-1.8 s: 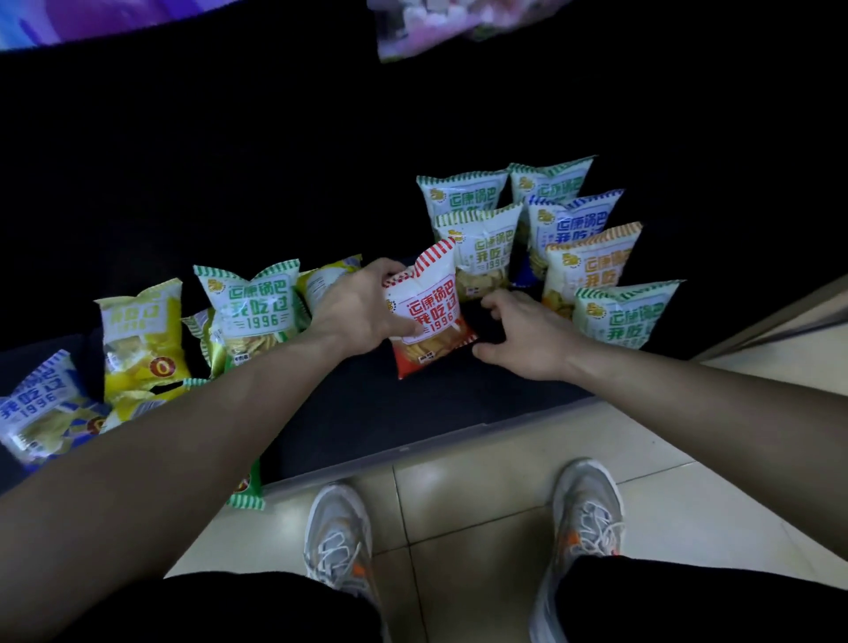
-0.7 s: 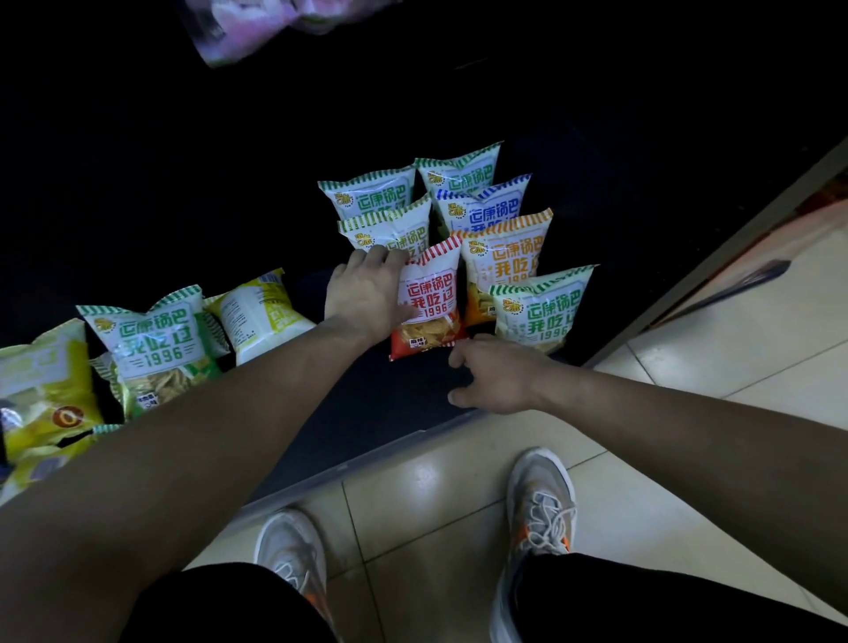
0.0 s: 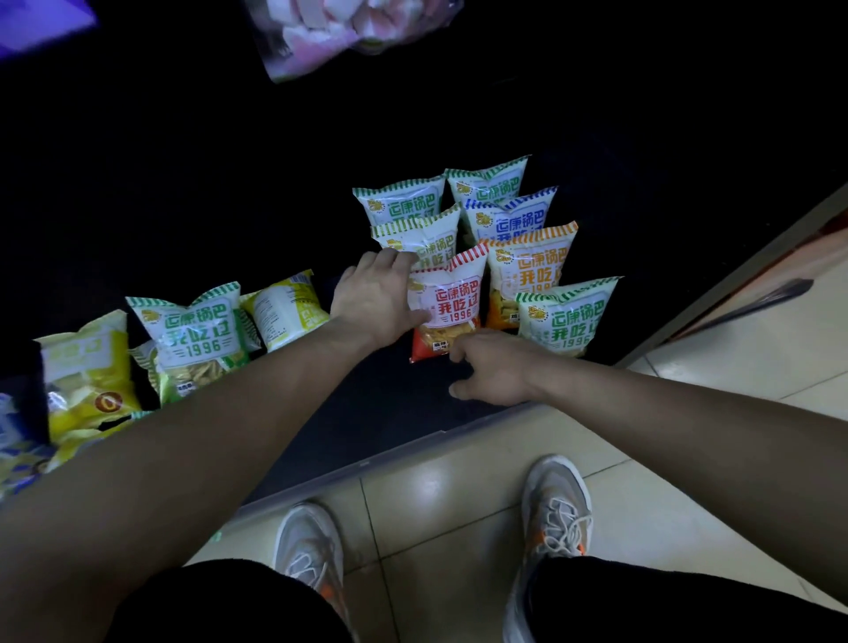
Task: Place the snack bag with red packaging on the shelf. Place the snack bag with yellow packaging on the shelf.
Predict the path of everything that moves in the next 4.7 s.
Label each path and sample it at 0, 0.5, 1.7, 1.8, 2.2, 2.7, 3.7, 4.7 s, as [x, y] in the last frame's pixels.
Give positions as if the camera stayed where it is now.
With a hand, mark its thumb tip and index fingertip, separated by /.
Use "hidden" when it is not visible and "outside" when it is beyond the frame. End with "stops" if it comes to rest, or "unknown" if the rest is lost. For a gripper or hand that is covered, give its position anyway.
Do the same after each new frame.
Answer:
green and white snack bag: [193, 342] [193, 342] [186, 348] [190, 345] [303, 384] [434, 369] [475, 360] [458, 355]
yellow and white snack bag: [286, 312] [286, 312] [286, 312] [286, 312] [286, 312] [286, 312] [286, 312] [271, 321]
left hand: [430, 315]/[412, 253] [182, 374]/[162, 317] [115, 369]/[67, 315] [132, 370]/[79, 303] [267, 409]/[270, 317] [434, 378]/[416, 314] [471, 363]/[448, 302] [193, 366]/[176, 326]
right hand: [448, 388]/[451, 357] [334, 346]/[342, 308] [177, 371]/[221, 309] [183, 375]/[219, 304] [311, 418]/[307, 320] [546, 326]/[544, 294] [552, 334]/[548, 300] [263, 331]/[313, 301]

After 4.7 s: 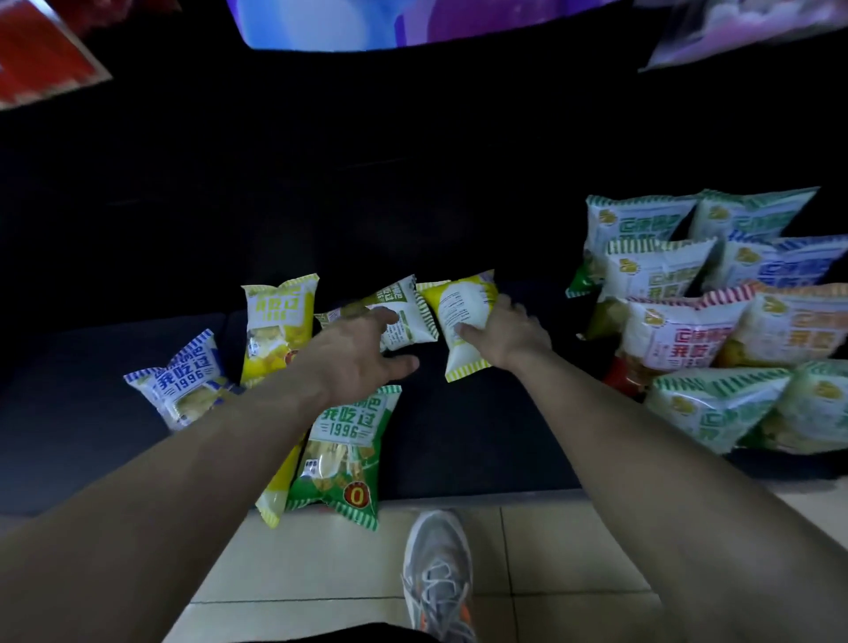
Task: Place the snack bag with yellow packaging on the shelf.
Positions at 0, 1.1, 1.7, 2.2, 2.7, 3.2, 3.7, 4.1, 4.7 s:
yellow and white snack bag: [464, 318] [476, 420] [463, 407] [453, 403] [487, 407] [548, 376] [545, 280] [539, 257] [533, 256]
left hand: [417, 356]/[396, 308] [453, 370]/[432, 323] [431, 388]/[415, 348] [420, 388]/[405, 354] [456, 415]/[455, 324] [538, 401]/[527, 310] [551, 297]/[523, 236] [527, 275]/[511, 222] [484, 294]/[461, 233]
right hand: [457, 327]/[503, 305] [506, 454]/[515, 409] [504, 420]/[505, 355] [449, 397]/[498, 371] [501, 417]/[495, 353] [583, 391]/[579, 270] [714, 295]/[727, 239] [706, 291]/[713, 254] [666, 296]/[666, 236]

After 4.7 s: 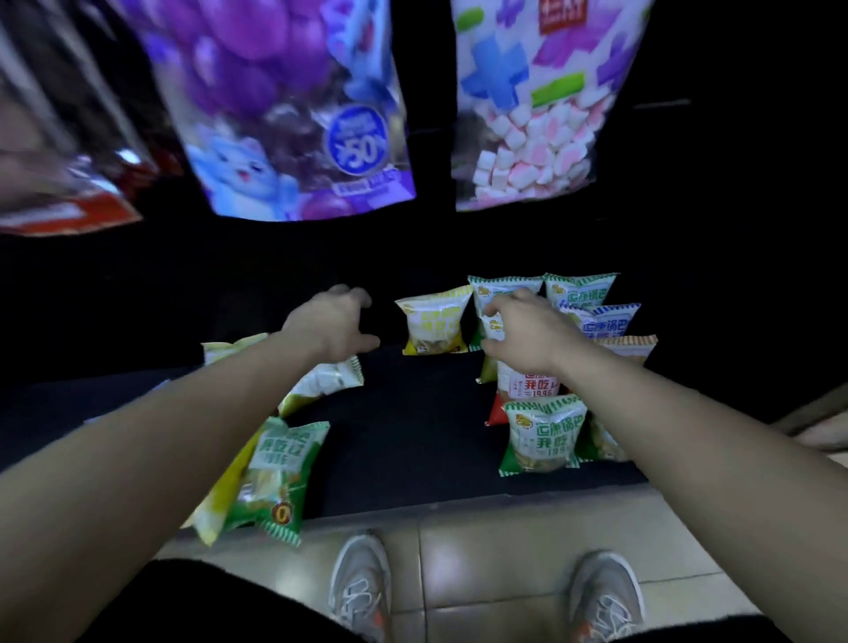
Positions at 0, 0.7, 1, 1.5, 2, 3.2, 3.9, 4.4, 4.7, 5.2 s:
green and white snack bag: [278, 475] [278, 475] [279, 474] [286, 461] [297, 449] [434, 364] [445, 357] [439, 350] stops
yellow and white snack bag: [221, 497] [221, 497] [221, 497] [221, 497] [221, 497] [221, 497] [221, 497] [221, 497] [221, 497] [200, 478]
left hand: [377, 341]/[365, 301] [192, 475]/[186, 441] [184, 474]/[183, 448] [206, 424]/[207, 403] [258, 404]/[248, 359] [431, 369]/[420, 327] [437, 356]/[421, 316] [273, 421]/[263, 378] [175, 467]/[169, 431] [131, 476]/[129, 456]
right hand: [482, 340]/[487, 303] [272, 473]/[287, 439] [282, 465]/[324, 414] [300, 450]/[318, 423] [317, 431]/[323, 404] [522, 365]/[528, 342] [508, 374]/[509, 348] [420, 385]/[424, 357] [310, 438]/[320, 407] [195, 537]/[196, 467]

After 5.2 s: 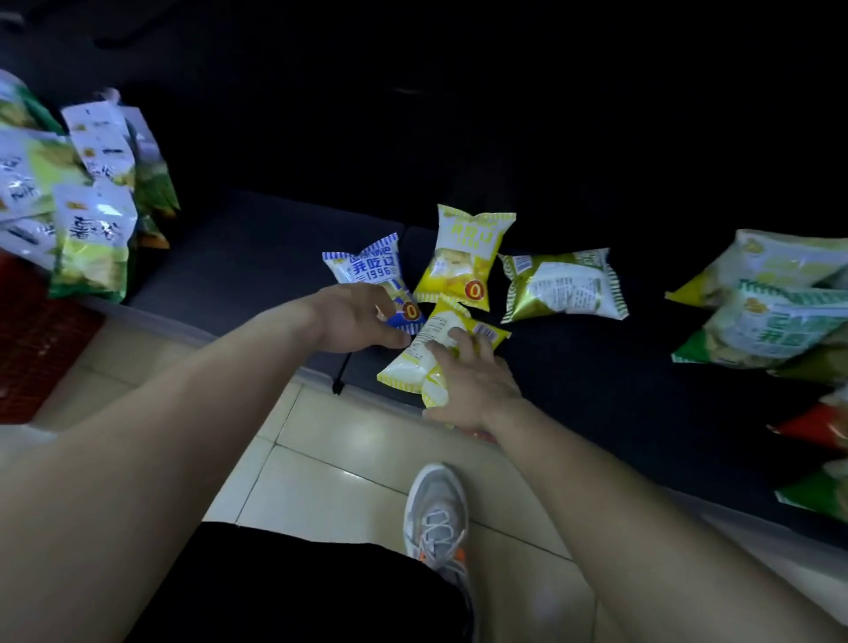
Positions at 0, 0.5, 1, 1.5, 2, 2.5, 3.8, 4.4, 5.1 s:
yellow and white snack bag: [435, 355] [451, 338] [473, 314] [507, 315] [704, 405] [812, 393] [799, 393] [794, 382] [794, 382]
left hand: [408, 338]/[392, 311] [419, 329]/[404, 308] [428, 319]/[411, 301] [435, 307]/[418, 280] [720, 413]/[719, 331] outside/[839, 324] [821, 386]/[810, 316] [536, 315]/[520, 265] [536, 309]/[519, 268]
right hand: [426, 414]/[430, 342] [471, 361]/[471, 316] [493, 306]/[504, 278] [517, 306]/[535, 274] [750, 407]/[750, 339] outside outside [658, 348]/[650, 318] [595, 311]/[602, 301]

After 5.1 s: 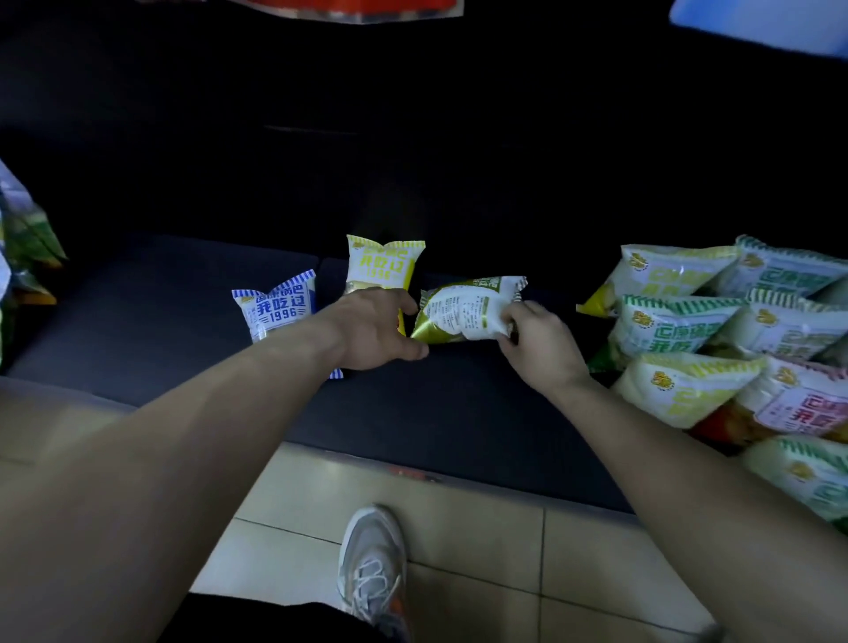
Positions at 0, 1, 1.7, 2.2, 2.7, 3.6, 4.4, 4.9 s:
olive and white snack bag: [468, 310] [455, 345] [514, 362] [715, 429] [646, 458] [669, 462] stops
yellow and white snack bag: [382, 272] [382, 272] [382, 272] [382, 272] [382, 272] [382, 272] [382, 272] [374, 288]
left hand: [428, 347]/[415, 303] [427, 341]/[413, 309] [495, 392]/[500, 294] [770, 494]/[739, 364] [679, 494]/[651, 420] [689, 469]/[657, 372] [272, 416]/[249, 354] [294, 327]/[277, 292]
right hand: [501, 336]/[507, 325] [469, 372]/[482, 315] [545, 380]/[545, 306] outside outside outside [434, 404]/[439, 349] [376, 300]/[409, 294]

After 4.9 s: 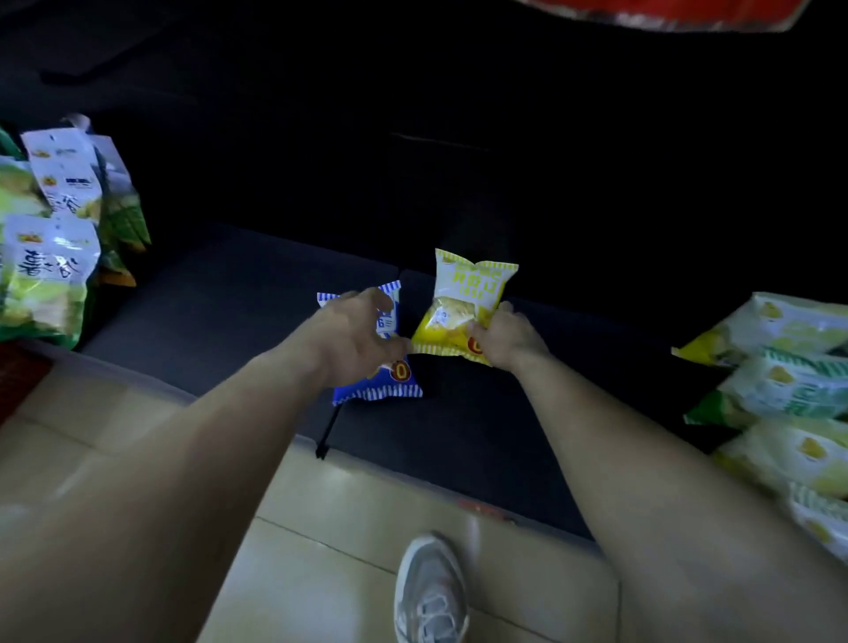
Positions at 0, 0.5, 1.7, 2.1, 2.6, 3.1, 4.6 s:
yellow and white snack bag: [462, 306] [466, 312] [775, 452] [674, 346] [659, 323] [670, 317] [665, 306]
left hand: [407, 342]/[386, 302] [424, 351]/[404, 313] [820, 503]/[790, 369] [699, 369]/[690, 287] [671, 335]/[670, 276] [674, 320]/[678, 270] [280, 398]/[255, 345]
right hand: [469, 319]/[499, 316] [452, 323]/[493, 306] outside outside outside outside [382, 387]/[407, 354]

